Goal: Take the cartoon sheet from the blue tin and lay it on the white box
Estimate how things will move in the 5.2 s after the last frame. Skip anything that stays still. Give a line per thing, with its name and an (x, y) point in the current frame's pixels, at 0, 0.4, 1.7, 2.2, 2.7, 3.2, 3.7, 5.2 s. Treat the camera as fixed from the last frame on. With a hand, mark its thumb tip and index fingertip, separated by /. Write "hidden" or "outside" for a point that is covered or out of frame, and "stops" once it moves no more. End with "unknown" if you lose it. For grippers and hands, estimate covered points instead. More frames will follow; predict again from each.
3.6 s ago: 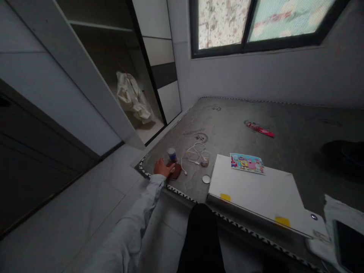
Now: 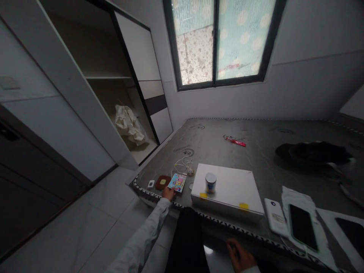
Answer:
small clear cylindrical tin (blue with the sheet inside): (210, 183) (210, 183) (213, 182) (211, 183) (212, 183) (230, 226) (231, 229) (231, 230)
round white tin lid: (210, 177) (210, 177) hidden hidden hidden (231, 225) hidden (191, 193)
dark blue SpongeBob cartoon sheet: (210, 184) (210, 184) hidden hidden hidden hidden (231, 231) (230, 230)
left hand: (177, 185)/(174, 184) (182, 185)/(182, 178) (215, 188)/(215, 178) (215, 189)/(215, 179) (217, 186)/(215, 177) (235, 244)/(236, 222) (233, 223)/(226, 209) (194, 193)/(195, 194)

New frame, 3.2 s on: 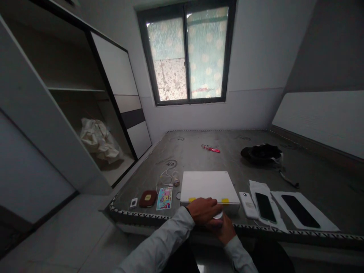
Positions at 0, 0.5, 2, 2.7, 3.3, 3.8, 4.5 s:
round white tin lid: (218, 215) hidden (182, 197) (178, 208) (182, 205) stops
left hand: (223, 224)/(221, 209) (219, 211)/(212, 204) (184, 195)/(185, 198) (180, 211)/(176, 204) (187, 200)/(188, 200) (212, 218)/(212, 216) (212, 217)/(213, 218)

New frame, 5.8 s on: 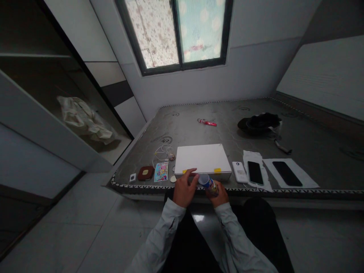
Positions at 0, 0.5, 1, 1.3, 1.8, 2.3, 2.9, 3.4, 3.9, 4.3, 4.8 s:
small clear cylindrical tin (blue with the sheet inside): (210, 187) (211, 187) (210, 187) (209, 188) (210, 189) (211, 190) (214, 188) (215, 191) (215, 190) (214, 189) (220, 185)
dark blue SpongeBob cartoon sheet: (207, 184) (207, 184) (207, 183) (206, 184) (207, 186) (207, 190) (192, 177) (184, 176) (184, 177) stops
left hand: (198, 175)/(198, 170) (196, 176)/(196, 172) (197, 179)/(197, 175) (199, 181)/(198, 177) (205, 192)/(204, 191) (206, 198)/(207, 198) (184, 183)/(182, 185) (174, 178)/(173, 179) (174, 179)/(173, 180) stops
right hand: (207, 190)/(211, 182) (206, 190)/(211, 182) (206, 190)/(211, 183) (206, 190)/(210, 183) (204, 192)/(210, 183) (205, 193)/(210, 182) (206, 189)/(212, 182) (206, 191)/(212, 182) (206, 190)/(212, 182) (206, 190)/(212, 182) (211, 186)/(218, 180)

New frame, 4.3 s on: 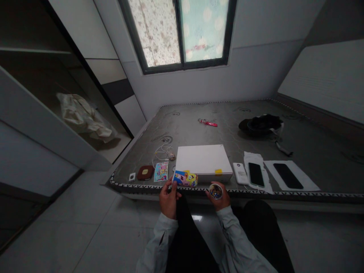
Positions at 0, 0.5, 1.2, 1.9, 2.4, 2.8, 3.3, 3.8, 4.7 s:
small clear cylindrical tin (blue with the sheet inside): (216, 191) (221, 186) (221, 187) (228, 185) (250, 173) (243, 170) (236, 167) (237, 168) (232, 165)
dark blue SpongeBob cartoon sheet: (185, 178) (185, 180) (185, 181) (185, 181) (186, 188) (188, 192) (190, 190) (190, 191) (199, 202)
left hand: (176, 181)/(175, 182) (176, 183)/(174, 183) (176, 183)/(174, 183) (176, 183)/(174, 184) (178, 189)/(177, 191) (182, 194)/(178, 196) (184, 191)/(181, 193) (184, 192)/(180, 195) (192, 201)/(191, 204)
right hand: (207, 191)/(213, 183) (212, 188)/(220, 182) (213, 187)/(220, 181) (218, 184)/(227, 180) (239, 173)/(248, 171) unknown

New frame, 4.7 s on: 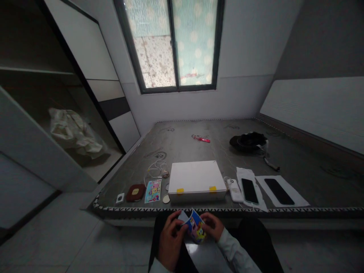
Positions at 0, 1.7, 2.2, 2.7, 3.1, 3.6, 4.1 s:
dark blue SpongeBob cartoon sheet: (195, 225) (214, 235) (220, 229) (217, 222) (213, 213) (197, 166) (196, 163)
left hand: (186, 224)/(186, 228) (198, 237)/(195, 233) (207, 238)/(204, 240) (205, 227)/(204, 231) (202, 214)/(200, 222) (190, 169)/(188, 173) (188, 166)/(183, 167)
right hand: (201, 226)/(199, 221) (237, 241)/(233, 234) (241, 235)/(239, 234) (237, 225)/(234, 226) (230, 213)/(229, 216) (222, 199)/(219, 204) (220, 201)/(217, 207)

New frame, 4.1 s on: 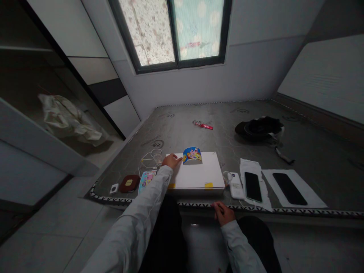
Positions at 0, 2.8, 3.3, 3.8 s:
dark blue SpongeBob cartoon sheet: (192, 155) (205, 214) (204, 211) (205, 210)
left hand: (182, 159)/(177, 159) (192, 215)/(197, 215) (193, 209)/(194, 208) (192, 210)/(195, 207)
right hand: (215, 203)/(212, 207) (217, 214)/(217, 218) unknown

